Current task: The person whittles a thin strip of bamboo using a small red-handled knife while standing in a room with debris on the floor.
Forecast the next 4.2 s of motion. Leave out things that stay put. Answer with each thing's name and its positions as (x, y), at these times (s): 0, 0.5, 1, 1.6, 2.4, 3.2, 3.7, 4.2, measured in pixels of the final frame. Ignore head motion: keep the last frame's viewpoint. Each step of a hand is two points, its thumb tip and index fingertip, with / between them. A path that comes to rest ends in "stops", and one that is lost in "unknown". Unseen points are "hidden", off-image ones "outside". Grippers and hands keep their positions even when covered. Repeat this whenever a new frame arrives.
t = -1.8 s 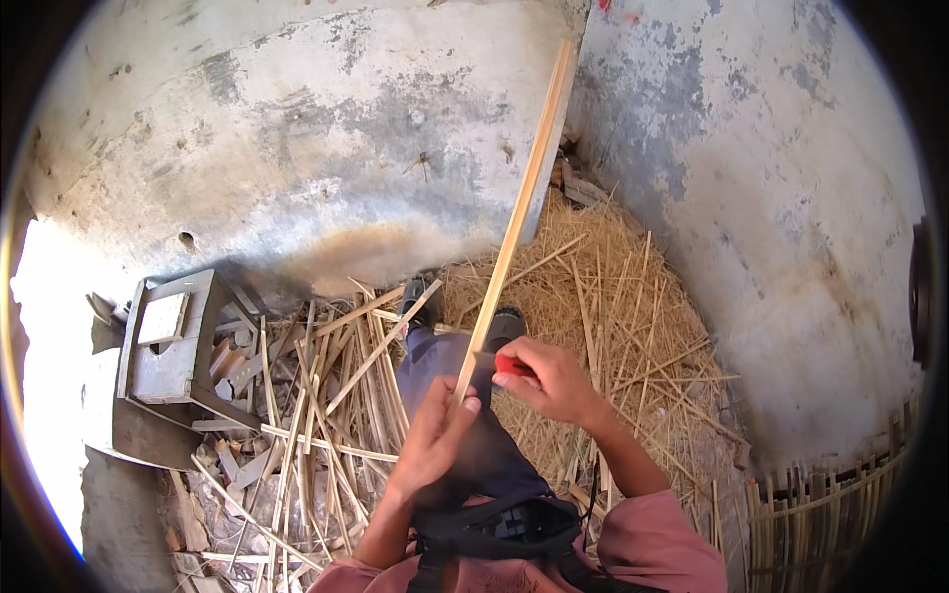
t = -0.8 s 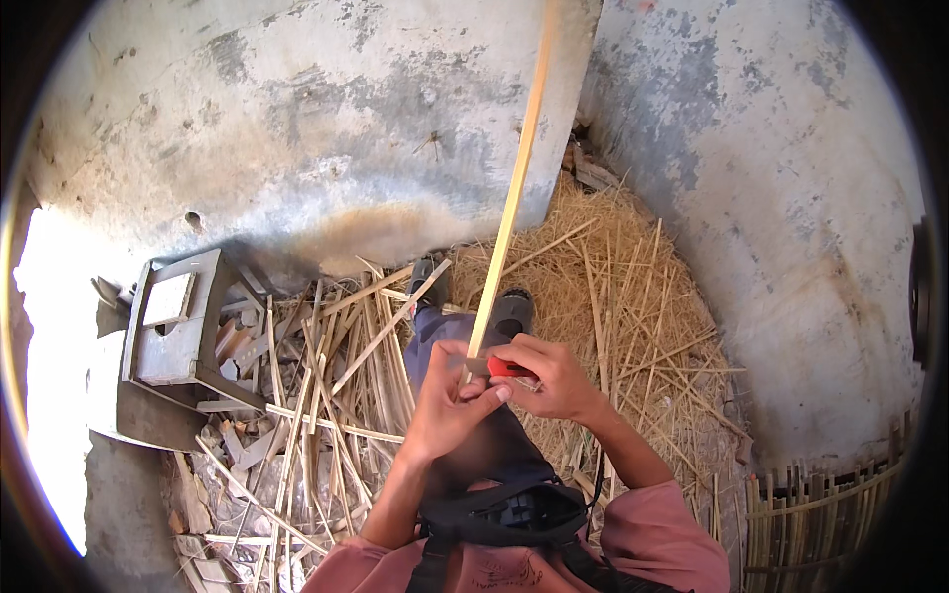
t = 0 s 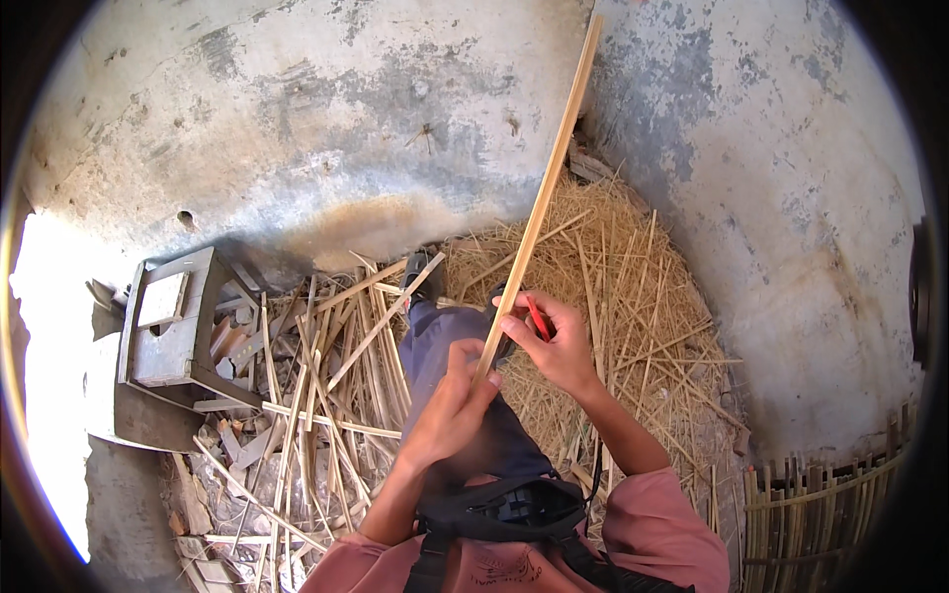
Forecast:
long thin bamboo strip: (540, 208) (516, 188) (517, 187) (531, 204) (551, 219) (520, 211) (531, 204) (541, 265)
small red-handled knife: (537, 317) (506, 356) (501, 360) (519, 330) (544, 308) (501, 348) (503, 346) (593, 204)
left hand: (500, 378)/(484, 351) (514, 383)/(475, 334) (506, 378)/(473, 337) (506, 384)/(476, 345) (495, 385)/(478, 381) (477, 378)/(482, 376) (469, 379)/(476, 392) (459, 424)/(464, 434)
right hand: (506, 323)/(501, 305) (495, 373)/(496, 346) (499, 372)/(490, 346) (505, 346)/(509, 319) (529, 318)/(535, 295) (492, 364)/(495, 340) (496, 353)/(502, 329) (581, 207)/(582, 201)

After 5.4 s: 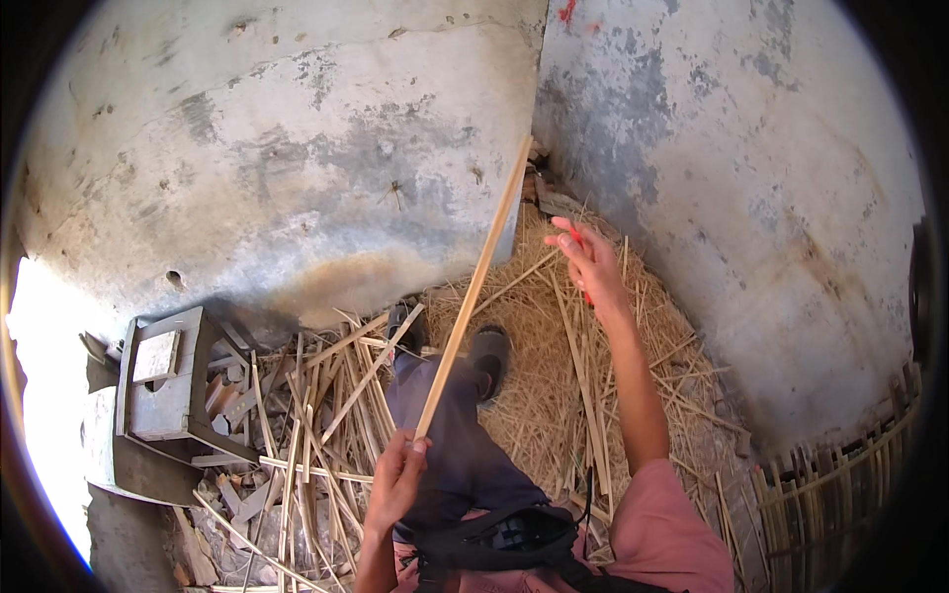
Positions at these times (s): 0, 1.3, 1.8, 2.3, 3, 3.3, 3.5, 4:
long thin bamboo strip: (476, 285) (519, 264) (518, 242) (472, 236) (469, 241) (464, 248) (461, 260) (452, 294)
small red-handled knife: (580, 249) (546, 286) (538, 293) (487, 391) (488, 376) (484, 363) (484, 351) (481, 328)
left hand: (418, 445)/(425, 447) (465, 439)/(470, 418) (462, 427)/(470, 422) (464, 414)/(456, 397) (458, 433)/(446, 420) (450, 439)/(439, 428) (446, 452)/(438, 438) (437, 469)/(425, 460)
right hand: (563, 234)/(557, 220) (508, 292)/(503, 273) (514, 300)/(508, 281) (477, 407)/(482, 385) (478, 387)/(481, 366) (474, 375)/(478, 355) (473, 365)/(478, 345) (472, 335)/(477, 321)

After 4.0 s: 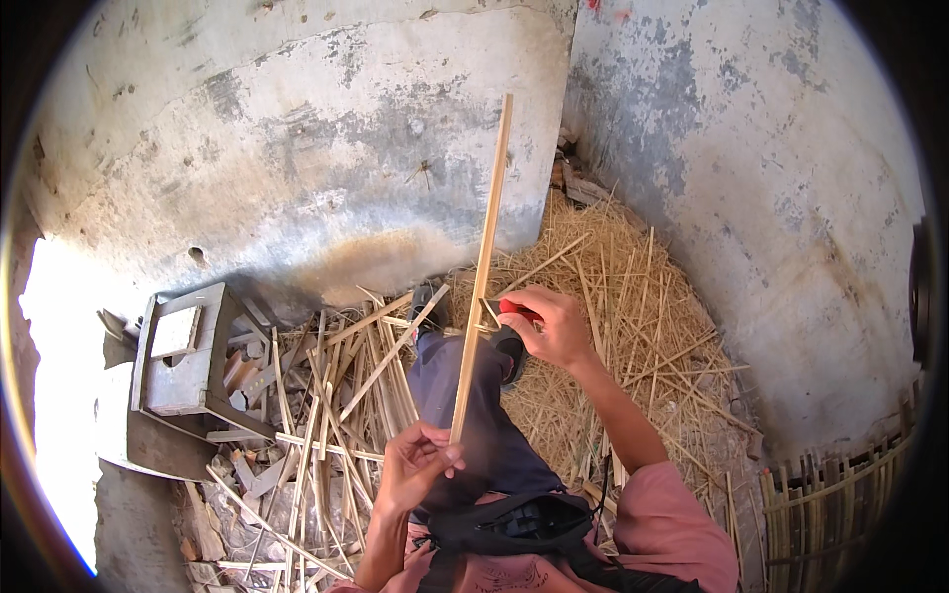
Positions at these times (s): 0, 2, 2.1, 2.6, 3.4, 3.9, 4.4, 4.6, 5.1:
long thin bamboo strip: (482, 273) (535, 228) (535, 230) (528, 279) (473, 296) (552, 287) (533, 237) (538, 230) (530, 219)
small red-handled knife: (510, 308) (519, 332) (520, 331) (556, 277) (583, 302) (587, 282) (546, 311) (514, 354) (506, 363)
left hand: (458, 450)/(446, 440) (476, 385)/(478, 382) (475, 388)/(479, 384) (466, 424)/(466, 423) (426, 433)/(425, 431) (476, 413)/(473, 404) (463, 397)/(472, 403) (472, 391)/(484, 401) (475, 385)/(486, 390)
right hand: (501, 315)/(506, 301) (509, 345)/(514, 323) (511, 345)/(516, 322) (552, 279)/(555, 267) (575, 306)/(573, 306) (564, 265)/(555, 248) (538, 320)/(537, 303) (506, 365)/(510, 341) (499, 379)/(503, 354)

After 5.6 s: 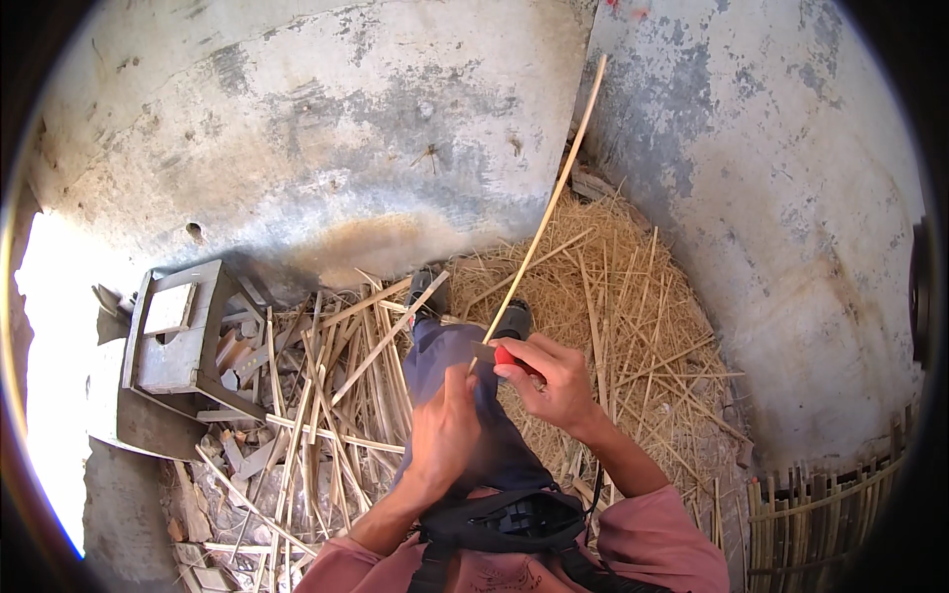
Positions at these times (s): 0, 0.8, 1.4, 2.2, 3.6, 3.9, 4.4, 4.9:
long thin bamboo strip: (546, 218) (543, 246) (521, 308) (543, 269) (530, 218) (527, 217) (521, 260) (489, 308)
small red-handled knife: (504, 356) (546, 292) (599, 228) (600, 285) (511, 356) (510, 354) (543, 288) (554, 226)
left hand: (467, 380)/(466, 371) (455, 395)/(454, 389) (427, 432)/(425, 431) (452, 408)/(445, 401) (483, 374)/(478, 373) (478, 376)/(471, 379) (465, 411)/(456, 413) (436, 439)/(427, 441)
right hand: (498, 369)/(500, 343) (535, 306)/(541, 289) (593, 225)/(595, 221) (593, 260)/(580, 250) (499, 370)/(513, 348) (499, 367)/(513, 346) (537, 293)/(548, 286) (551, 226)/(559, 225)

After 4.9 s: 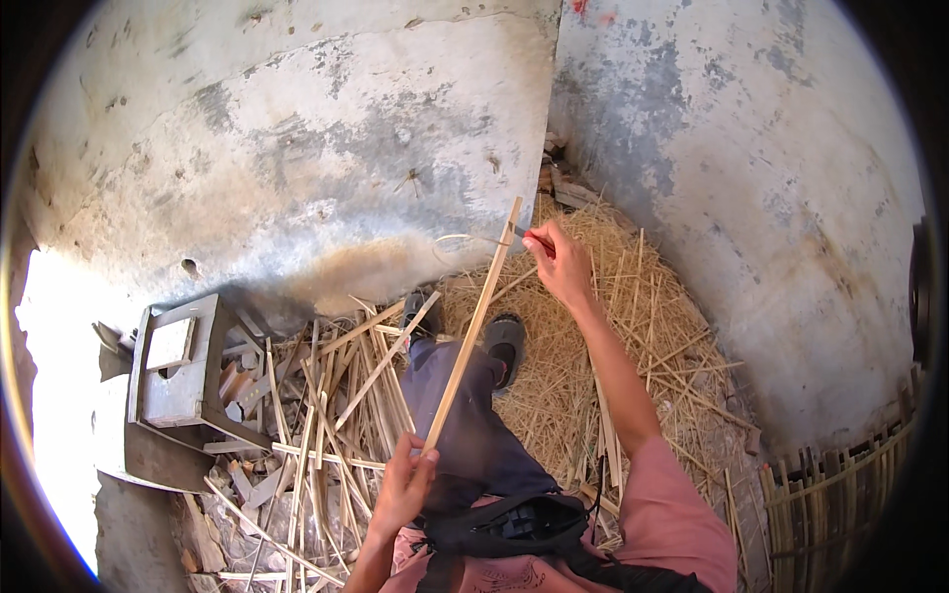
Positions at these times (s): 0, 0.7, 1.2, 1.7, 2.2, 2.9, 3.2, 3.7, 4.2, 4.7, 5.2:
long thin bamboo strip: (476, 323) (454, 322) (513, 287) (467, 228) (290, 386) (492, 331) (494, 330) (473, 294) (498, 283) (506, 307) (489, 352)
small red-handled knife: (532, 239) (589, 254) (539, 288) (527, 287) (489, 343) (605, 271) (629, 289) (502, 348) (494, 357) (528, 315) (564, 249)
left hand: (435, 453)/(427, 455) (408, 445)/(407, 447) (449, 427)/(448, 421) (423, 373)/(424, 364) (410, 358)/(406, 351) (400, 413)/(405, 417) (423, 411)/(433, 424) (442, 399)/(462, 405) (456, 395)/(470, 396) (455, 408)/(463, 409) (434, 445)/(437, 445)
right hand: (529, 238)/(538, 237) (571, 254)/(576, 243) (510, 279)/(501, 264) (490, 286)/(482, 262) (473, 352)/(476, 331) (577, 268)/(577, 235) (612, 266)/(630, 222) (500, 363)/(504, 337) (491, 371)/(491, 344) (522, 328)/(527, 308) (558, 256)/(558, 247)

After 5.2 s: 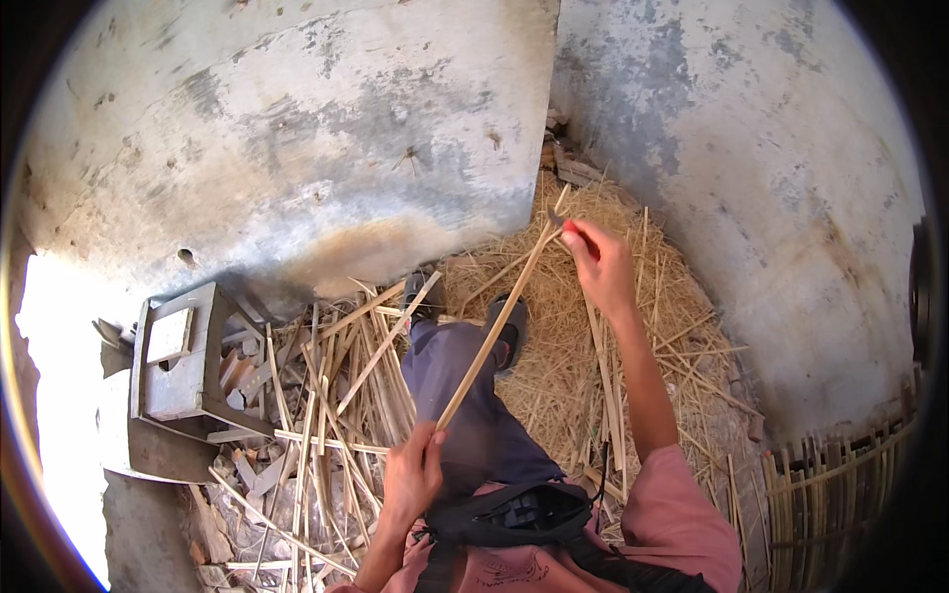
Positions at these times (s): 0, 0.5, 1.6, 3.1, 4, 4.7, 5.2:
long thin bamboo strip: (492, 335) (439, 334) (495, 251) (494, 318) (500, 275) (502, 300) (478, 346)
small red-handled knife: (571, 228) (597, 266) (489, 364) (566, 273) (501, 347) (538, 290) (602, 259)
left hand: (436, 432)/(439, 432) (409, 432)/(429, 431) (462, 381)/(458, 377) (443, 427)/(435, 424) (456, 372)/(449, 373) (461, 397)/(452, 409) (432, 438)/(425, 445)
right hand: (565, 236)/(565, 226) (598, 261)/(596, 259) (478, 378)/(483, 358) (543, 261)/(530, 260) (490, 359)/(500, 342) (526, 297)/(536, 285) (593, 245)/(597, 259)

